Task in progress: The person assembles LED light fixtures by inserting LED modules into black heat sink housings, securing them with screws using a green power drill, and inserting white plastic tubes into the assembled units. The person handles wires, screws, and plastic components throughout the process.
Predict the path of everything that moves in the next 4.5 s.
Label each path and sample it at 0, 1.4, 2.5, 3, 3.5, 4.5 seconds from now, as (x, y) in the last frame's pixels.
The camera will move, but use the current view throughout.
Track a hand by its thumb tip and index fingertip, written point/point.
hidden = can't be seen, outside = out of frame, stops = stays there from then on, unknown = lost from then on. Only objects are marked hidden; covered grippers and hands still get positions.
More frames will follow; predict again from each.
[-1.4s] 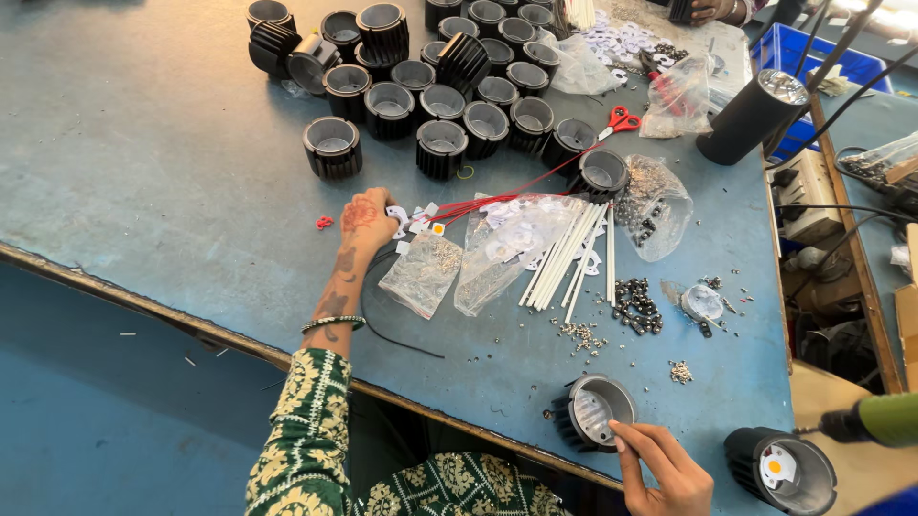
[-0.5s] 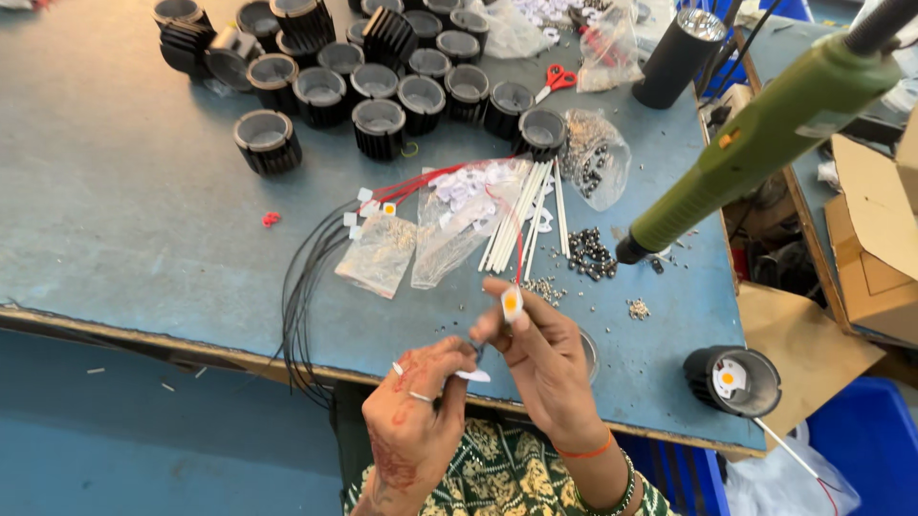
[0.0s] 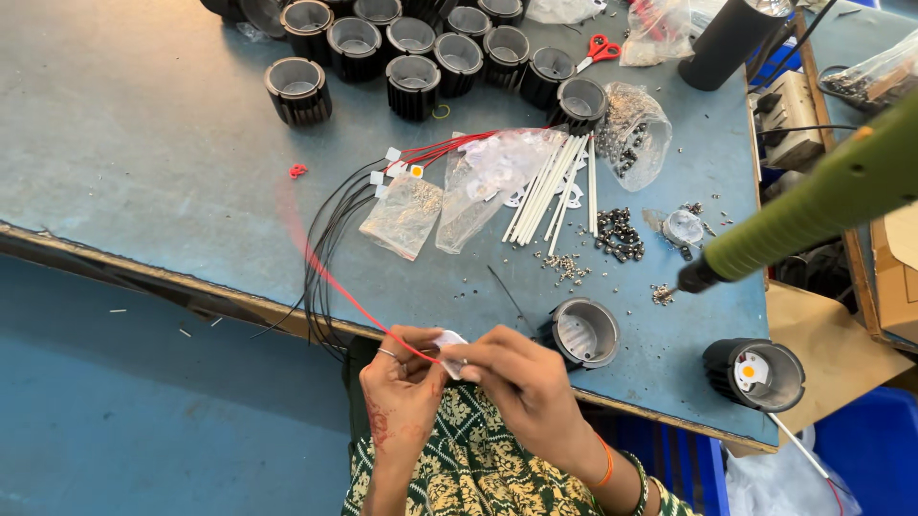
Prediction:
LED chip with red and black wires: (459, 358) (525, 418) (503, 391) (492, 391) (502, 400) (530, 388)
white plastic LED holder: (452, 351) (498, 404) (505, 379) (494, 384) (503, 398) (530, 383)
left hand: (451, 351)/(439, 336) (490, 396)/(488, 373) (485, 414)/(473, 359) (463, 393)/(486, 362) (485, 402)/(504, 375) (513, 394)/(516, 371)
right hand: (470, 366)/(452, 343) (552, 430)/(542, 416) (521, 395)/(511, 363) (511, 393)/(498, 346) (514, 399)/(489, 346) (544, 389)/(532, 348)

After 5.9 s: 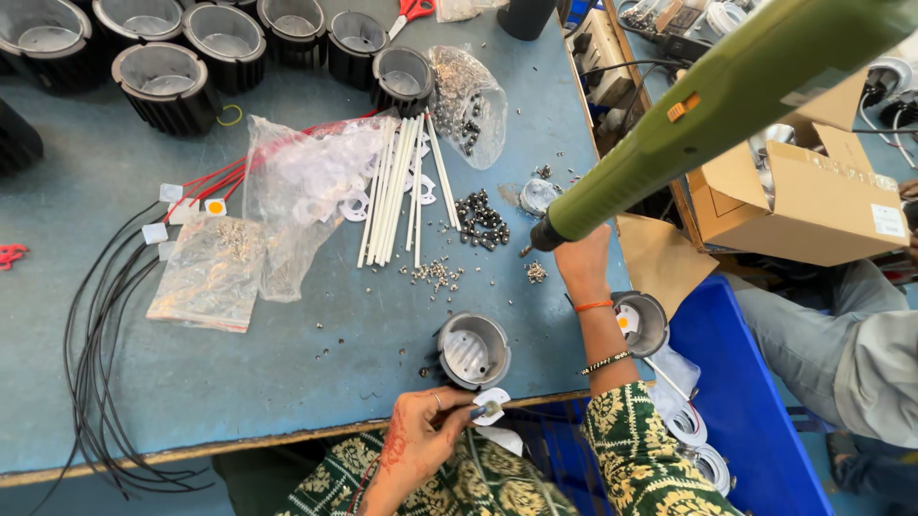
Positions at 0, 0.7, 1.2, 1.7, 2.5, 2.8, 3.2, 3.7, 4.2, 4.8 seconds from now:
LED chip with red and black wires: (489, 409) (510, 427) (503, 429) (501, 425) (494, 417) (480, 416) (453, 382) (455, 383) (446, 384) (445, 382)
white plastic LED holder: (489, 406) (510, 424) (504, 428) (501, 424) (494, 417) (480, 415) (452, 382) (455, 383) (445, 385) (444, 382)
small paste applicator stick: (512, 195) (544, 196) (551, 194) (554, 195) (569, 199) (603, 205) (697, 321) (475, 387) (451, 400) (506, 381)
left hand: (470, 410)/(475, 400) (485, 432)/(495, 417) (476, 432)/(488, 417) (476, 431)/(487, 416) (469, 423)/(479, 409) (462, 417)/(472, 402) (434, 390)/(440, 377) (439, 397)/(442, 379) (429, 401)/(435, 383) (421, 397)/(431, 378)
right hand: (553, 218)/(562, 206) (557, 193)/(554, 191) (561, 194)/(556, 192) (561, 199)/(556, 197) (578, 196)/(571, 197) (624, 212)/(621, 206) (724, 342)/(722, 329) (506, 395)/(500, 383) (479, 425)/(471, 408) (537, 391)/(542, 393)

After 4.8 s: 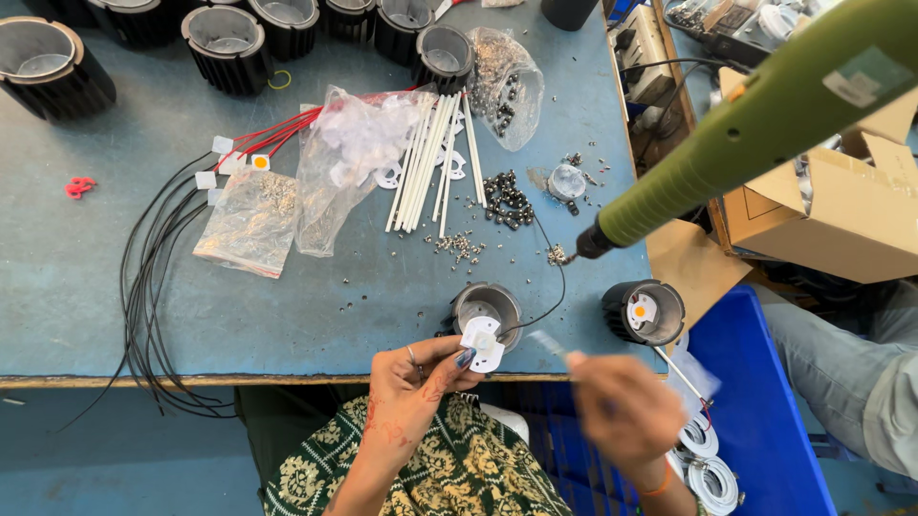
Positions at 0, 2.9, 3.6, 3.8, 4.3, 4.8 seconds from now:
LED chip with red and black wires: (483, 344) hidden (498, 374) (497, 377) (505, 388) (483, 311)
white plastic LED holder: (482, 344) hidden (495, 372) (496, 375) (506, 390) (485, 312)
small paste applicator stick: (549, 344) hidden (570, 195) stops
left hand: (460, 354)/(469, 339) (448, 391)/(456, 390) (470, 380)/(483, 363) (467, 382)/(485, 368) (458, 402)/(489, 387) (449, 312)/(475, 307)
right hand: (576, 359)/(582, 360) (726, 463)/(682, 414) (519, 376)/(508, 368) (514, 374)/(503, 369) (534, 388)/(522, 380) (510, 322)/(502, 312)

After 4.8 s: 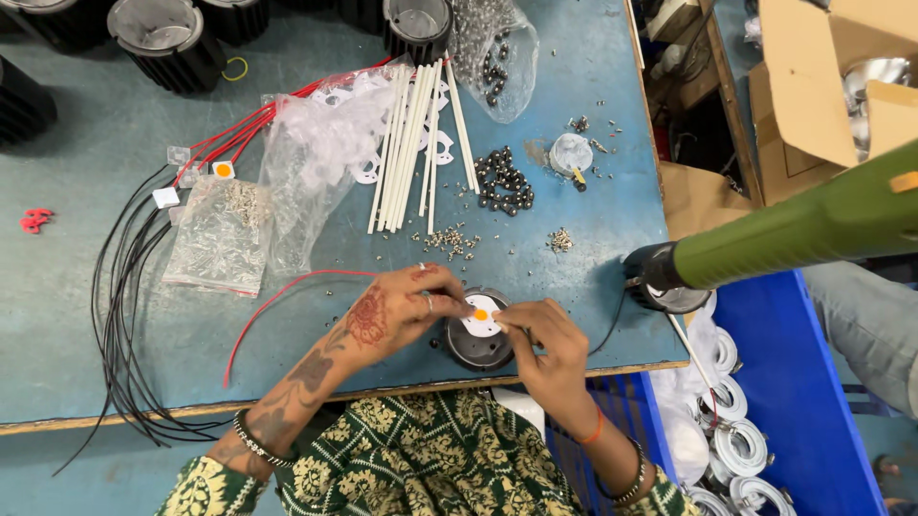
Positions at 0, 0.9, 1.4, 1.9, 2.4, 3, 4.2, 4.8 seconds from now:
LED chip with red and black wires: (480, 314) (475, 339) (479, 333) stops
white plastic LED holder: (482, 315) (476, 340) (475, 336) stops
left hand: (444, 318)/(470, 313) (453, 349)/(456, 334) (463, 363)/(457, 351) (468, 344)/(472, 316) (451, 387)/(478, 354) (453, 372)/(474, 353) (436, 358)/(459, 353) (443, 366)/(466, 354)
right hand: (511, 323)/(501, 314) (516, 349)/(488, 331) (523, 369)/(487, 333) (521, 370)/(489, 332) (520, 370)/(488, 329) (520, 371)/(490, 335) (556, 294)/(531, 276) (515, 251)/(510, 244)

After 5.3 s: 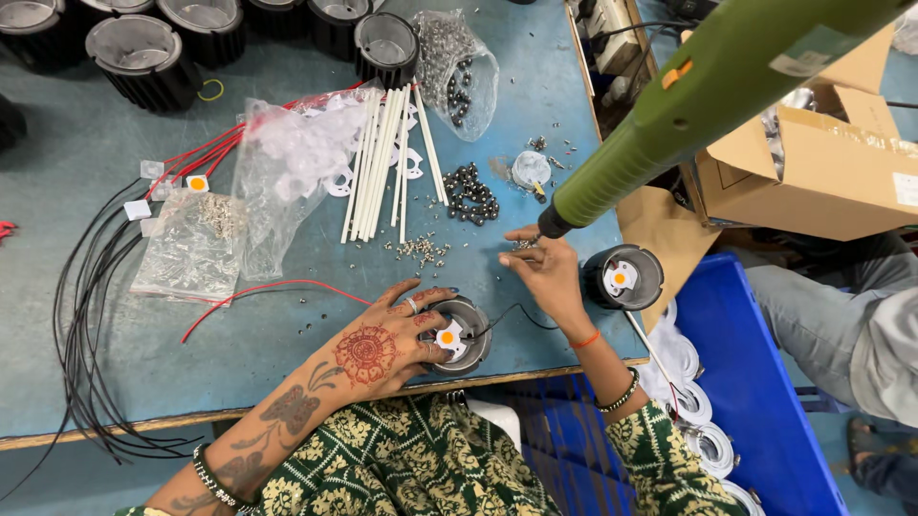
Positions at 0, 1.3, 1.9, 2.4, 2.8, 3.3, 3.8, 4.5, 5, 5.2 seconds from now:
green electric screwdriver: (703, 93) (747, 139) (733, 135) (677, 94) (686, 114) (740, 255) (702, 304) (635, 297) (630, 310) (632, 290)
small silver screw: (505, 255) (545, 275) (531, 288) (514, 265) (522, 261) (507, 330) (458, 350) hidden hidden hidden
right hand: (506, 259)/(510, 238) (552, 282)/(558, 253) (545, 294)/(548, 273) (521, 271)/(527, 249) (645, 212)/(666, 128) (827, 303)/(737, 187) (708, 367)/(618, 283) (622, 353)/(553, 287) (614, 373)/(548, 301) (628, 346)/(561, 285)

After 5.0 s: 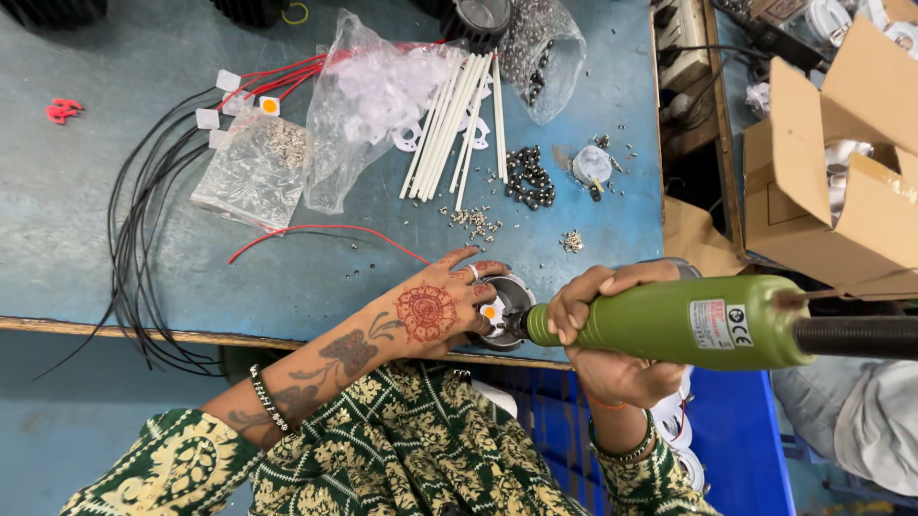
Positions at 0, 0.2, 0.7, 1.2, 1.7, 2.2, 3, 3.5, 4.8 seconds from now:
green electric screwdriver: (674, 321) (680, 306) (802, 311) (804, 313) (828, 282) (854, 257) (794, 257) (781, 255) (790, 227)
small silver screw: hidden hidden hidden hidden (439, 197) (449, 193) (465, 285) (473, 285) (527, 288)
left hand: (454, 344)/(479, 338) (457, 342)/(483, 337) (432, 206)/(434, 203) (432, 198)/(432, 189) (432, 201)/(433, 179) (429, 197)/(440, 185) (437, 280)/(461, 294) (456, 291)/(479, 303) (483, 317)/(467, 262)
right hand: (684, 372)/(616, 293) (697, 350)/(629, 280) (867, 382)/(753, 279) (859, 380)/(748, 271) (908, 358)/(774, 255) outside/(797, 231) outside/(741, 227) (898, 343)/(724, 227) (760, 297)/(750, 189)

